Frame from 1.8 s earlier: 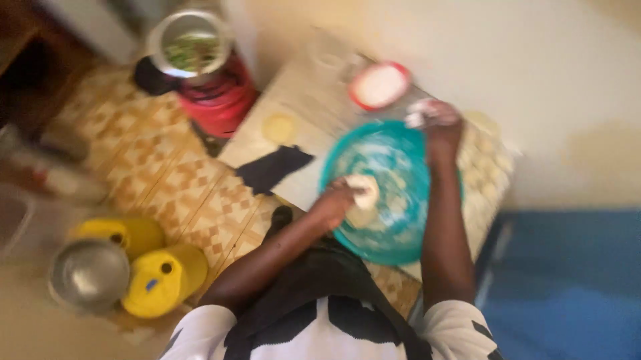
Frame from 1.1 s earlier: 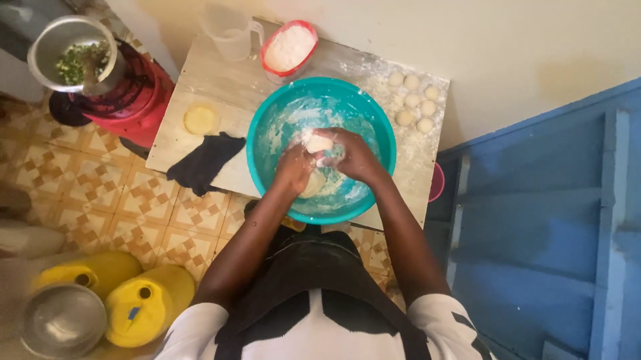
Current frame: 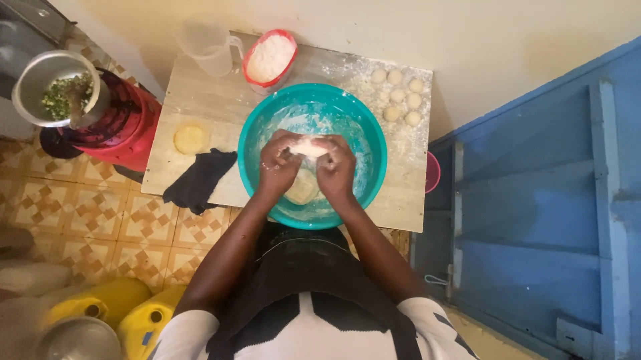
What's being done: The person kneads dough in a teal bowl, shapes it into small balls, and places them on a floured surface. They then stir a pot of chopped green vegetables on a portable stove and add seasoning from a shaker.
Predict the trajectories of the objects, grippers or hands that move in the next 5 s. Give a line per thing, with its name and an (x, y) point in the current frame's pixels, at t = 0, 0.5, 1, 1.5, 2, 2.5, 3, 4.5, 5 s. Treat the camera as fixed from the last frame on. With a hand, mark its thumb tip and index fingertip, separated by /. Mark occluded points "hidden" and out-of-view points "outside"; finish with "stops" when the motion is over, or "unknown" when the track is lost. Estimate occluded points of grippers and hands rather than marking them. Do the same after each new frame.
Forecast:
small dough ball: (309, 147) (315, 148) (289, 142) (305, 156) (294, 158) (276, 154) (296, 149) (291, 180) (290, 169)
left hand: (303, 150)/(299, 143) (306, 156)/(289, 127) (282, 134)/(281, 136) (306, 162)/(294, 155) (284, 159)/(282, 161) (273, 157)/(269, 166) (290, 177)/(294, 167) (305, 221)/(313, 172) (318, 177)/(308, 166)
right hand: (323, 154)/(310, 144) (326, 142)/(317, 140) (297, 161)/(296, 152) (315, 156)/(307, 145) (301, 161)/(307, 155) (288, 174)/(294, 170) (305, 160)/(320, 145) (302, 186)/(309, 184) (311, 184)/(320, 168)

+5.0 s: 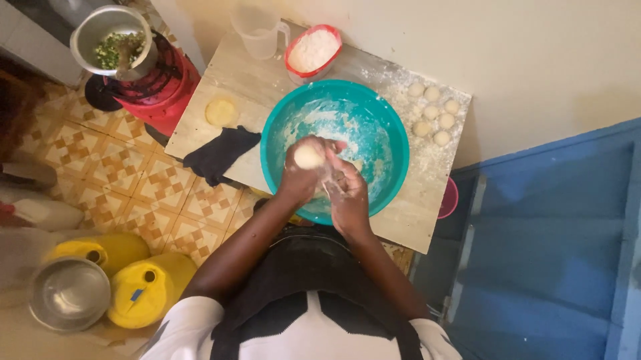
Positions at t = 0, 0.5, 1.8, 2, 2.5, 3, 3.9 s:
small dough ball: (309, 155) (298, 141) (466, 183) (454, 162) hidden hidden hidden
dark cloth: (220, 154) (220, 154) (220, 154) (220, 154) (220, 154) (220, 154) (217, 139)
left hand: (335, 168)/(326, 157) (325, 136)/(312, 147) (329, 168)/(329, 156) (327, 167)/(332, 157) (305, 160)/(298, 126) (321, 176)/(322, 128) (215, 159)/(207, 146)
right hand: (326, 176)/(338, 162) (346, 172)/(345, 157) (485, 172)/(479, 163) (469, 152)/(470, 153) (406, 100)/(421, 85) (313, 169)/(310, 151) (331, 149)/(329, 137)

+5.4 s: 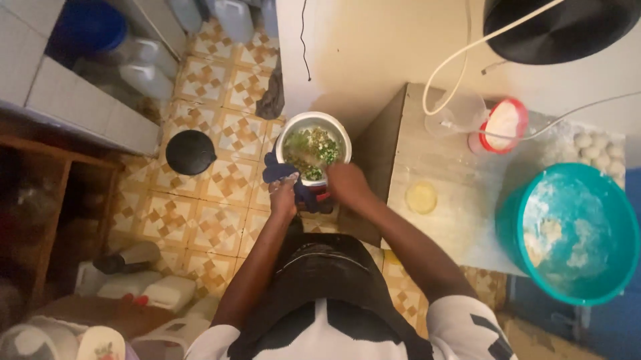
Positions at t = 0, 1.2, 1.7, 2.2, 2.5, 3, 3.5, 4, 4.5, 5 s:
dark cloth: (287, 181) (291, 183) (288, 182) (288, 180) (288, 181) (287, 181) (287, 179) (288, 177) (282, 192) (272, 247)
wooden spoon: (316, 162) (329, 169) (320, 180) (327, 157) (319, 167) (340, 167) (333, 163) (323, 165) (328, 165) (332, 169)
left hand: (297, 168)/(283, 175) (293, 175)/(284, 178) (290, 179)/(280, 178) (287, 178)/(273, 177) (286, 179)/(276, 174) (292, 178)/(276, 176) (291, 180)/(282, 177) (289, 179)/(281, 176) (261, 181)/(264, 179) (271, 239)/(263, 237)
right hand: (328, 185)/(331, 184) (339, 189)/(338, 183) (337, 199)/(339, 192) (340, 181)/(342, 177) (334, 183)/(334, 183) (355, 160)/(356, 166) (344, 182)/(352, 181) (342, 183)/(348, 182) (360, 182)/(367, 175) (439, 211)/(443, 214)

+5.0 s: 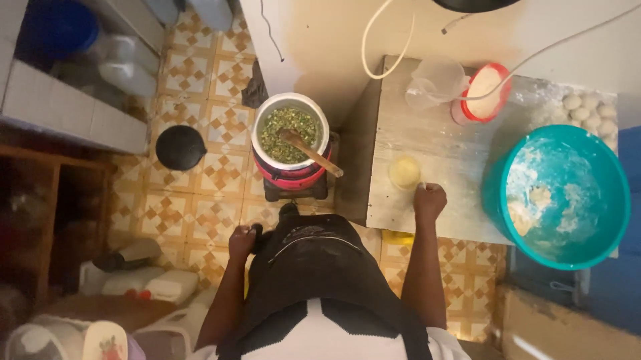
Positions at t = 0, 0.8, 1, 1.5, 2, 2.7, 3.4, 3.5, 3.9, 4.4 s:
dark cloth: (257, 236) (253, 269) (248, 269) (252, 280) (244, 270) (259, 175) (264, 171) stops
wooden spoon: (311, 152) (311, 152) (311, 152) (311, 152) (311, 152) (311, 152) (301, 134) (302, 137) (294, 123) (302, 159)
small clear cup of yellow oil: (406, 171) (309, 103) (294, 94) (272, 88) (295, 106) (413, 161) stops
left hand: (257, 228)/(249, 227) (251, 269)/(247, 273) (252, 275)/(251, 278) (256, 279)/(257, 282) (239, 265)/(237, 269) (251, 180)/(249, 174) (269, 165)/(258, 165) stops
right hand: (420, 186)/(424, 188) (334, 106)/(336, 119) (318, 96)/(318, 109) (300, 90)/(301, 104) (321, 106)/(331, 112) (443, 173)/(454, 179) (311, 166)/(317, 166) (310, 164)/(315, 163) (303, 137)/(308, 141) (308, 160)/(306, 169)

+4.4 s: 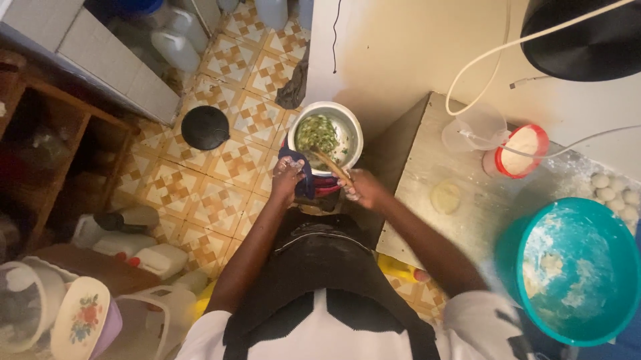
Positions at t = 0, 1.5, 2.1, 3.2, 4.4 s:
wooden spoon: (333, 167) (339, 148) (326, 141) (346, 143) (339, 152)
left hand: (302, 161)/(293, 159) (300, 162)/(290, 159) (300, 161)/(294, 160) (293, 155)/(290, 156) (283, 161)/(283, 159)
right hand: (345, 170)/(341, 178) (352, 158)/(355, 161) (347, 154)/(351, 156) (357, 174)/(360, 161) (351, 177)/(355, 167)

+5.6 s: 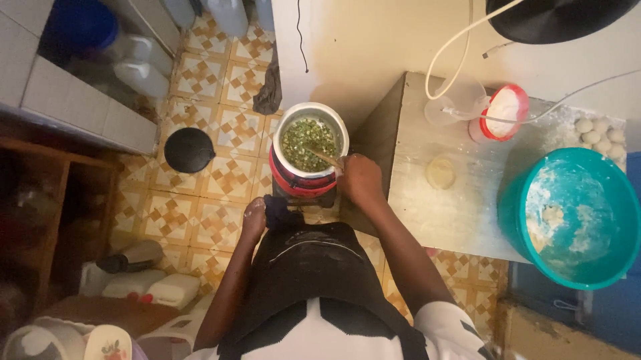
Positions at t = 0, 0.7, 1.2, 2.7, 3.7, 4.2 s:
dark cloth: (280, 213) (282, 216) (286, 218) (321, 219) (445, 237) (429, 221)
wooden spoon: (327, 158) (328, 158) (328, 157) (349, 160) (481, 179) (481, 185)
left hand: (262, 199)/(264, 199) (267, 205)/(273, 210) (271, 203)/(273, 203) (318, 214)/(313, 209) (442, 220)/(438, 216) (423, 199)/(411, 182)
right hand: (340, 181)/(347, 174) (335, 156)/(338, 157) (347, 157)/(350, 152) (373, 187)/(372, 183) (486, 219)/(489, 216) (484, 235)/(515, 236)

